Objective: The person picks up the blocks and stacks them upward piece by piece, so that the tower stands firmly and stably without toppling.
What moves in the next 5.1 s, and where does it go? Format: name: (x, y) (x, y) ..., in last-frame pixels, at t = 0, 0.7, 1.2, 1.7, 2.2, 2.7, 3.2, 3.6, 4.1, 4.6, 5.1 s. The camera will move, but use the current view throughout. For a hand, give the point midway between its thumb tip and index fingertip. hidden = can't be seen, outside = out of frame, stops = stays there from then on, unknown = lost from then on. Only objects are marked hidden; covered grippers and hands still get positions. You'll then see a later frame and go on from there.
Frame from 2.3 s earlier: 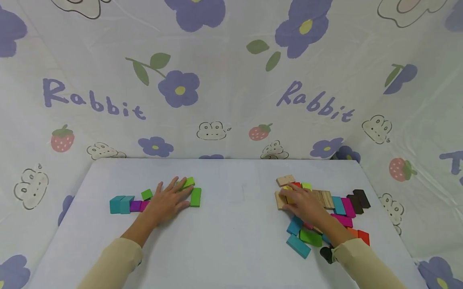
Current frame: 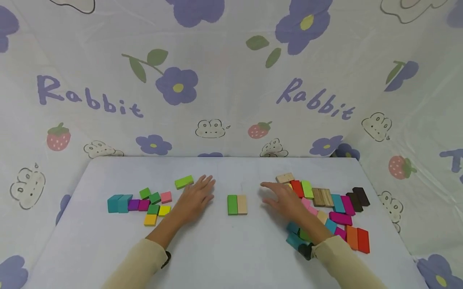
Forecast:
lime green block: (184, 181) (187, 183) (190, 186) (201, 194) (212, 201) (220, 204) stops
yellow rectangular block: (289, 186) (288, 194) (284, 194) (266, 200) (255, 203) (249, 204) stops
plain wooden block: (285, 177) (285, 177) (285, 177) (285, 177) (285, 177) (285, 177) (285, 177) (285, 177) (284, 179) (284, 179) (275, 182)
left hand: (219, 185) (189, 181) (194, 184) (205, 194) (217, 199) (225, 204) stops
right hand: (263, 189) (288, 187) (284, 190) (269, 193) (257, 196) (252, 198) (252, 198) (265, 186) (287, 172) (286, 174) (279, 175)

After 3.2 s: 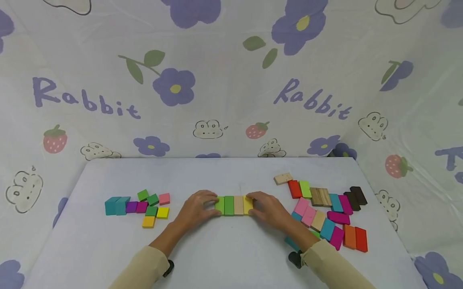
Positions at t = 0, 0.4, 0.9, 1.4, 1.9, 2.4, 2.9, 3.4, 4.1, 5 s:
plain wooden block: (283, 178) (283, 178) (282, 179) (282, 179) (273, 182) (253, 186) (238, 190) (227, 191) stops
right hand: (250, 198) (263, 186) (285, 172) (284, 174) (277, 175) (261, 180) (248, 181) (239, 184) (258, 178) (289, 182)

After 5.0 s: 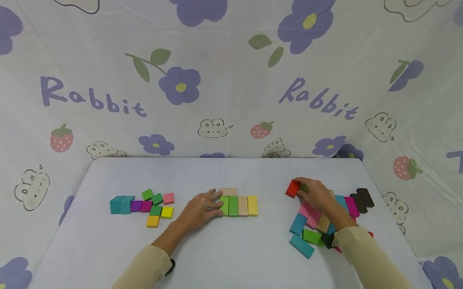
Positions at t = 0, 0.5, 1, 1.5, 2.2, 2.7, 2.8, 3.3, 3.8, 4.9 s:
red rectangular block: (293, 189) (270, 188) (255, 190) (247, 191) stops
blue rectangular block: (298, 224) (298, 224) (298, 224) (298, 224) (298, 224) (298, 224) (298, 224) (298, 224) (299, 225) (268, 220)
right hand: (293, 182) (277, 184) (264, 185) (257, 185) (256, 186) (256, 186) (256, 186) (279, 190) (298, 208) (274, 212)

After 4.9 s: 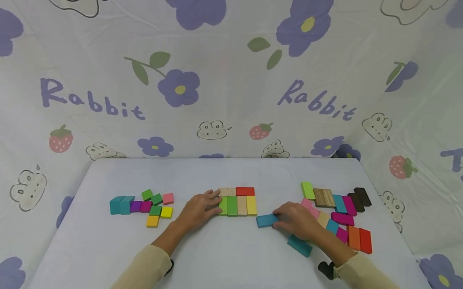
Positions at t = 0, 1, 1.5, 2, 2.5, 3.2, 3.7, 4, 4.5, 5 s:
blue rectangular block: (267, 220) (236, 221) (229, 220) stops
teal rectangular block: (300, 246) (300, 246) (300, 246) (300, 246) (300, 246) (300, 246) (288, 237) (274, 229) (259, 222) (250, 220)
right hand: (273, 212) (245, 216) (239, 216) (238, 216) (274, 219) (301, 242) (292, 233) (279, 224) (266, 218) (258, 215)

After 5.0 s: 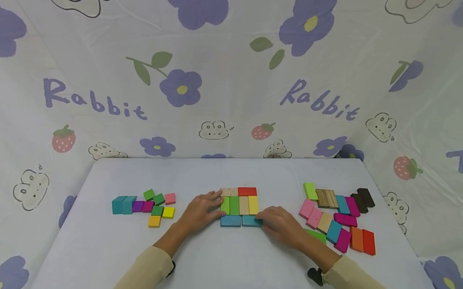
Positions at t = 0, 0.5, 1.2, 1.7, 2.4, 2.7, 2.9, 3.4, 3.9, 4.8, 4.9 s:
green rectangular block: (318, 237) (318, 237) (318, 237) (316, 236) (301, 229) (284, 218) (274, 213) (251, 206) (245, 205) (237, 205) (235, 205)
right hand: (260, 216) (260, 215) (304, 220) (308, 226) (293, 219) (279, 209) (270, 205) (249, 199) (245, 198) (243, 204) (241, 204)

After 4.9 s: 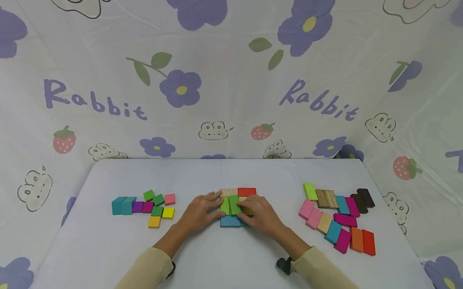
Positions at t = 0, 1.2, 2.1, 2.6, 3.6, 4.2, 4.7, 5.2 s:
pink rectangular block: (306, 209) (306, 209) (306, 209) (306, 209) (293, 210) (277, 200) (256, 201) (251, 203)
right hand: (240, 204) (250, 199) (309, 204) (305, 201) (296, 203) (280, 198) (261, 199) (258, 205)

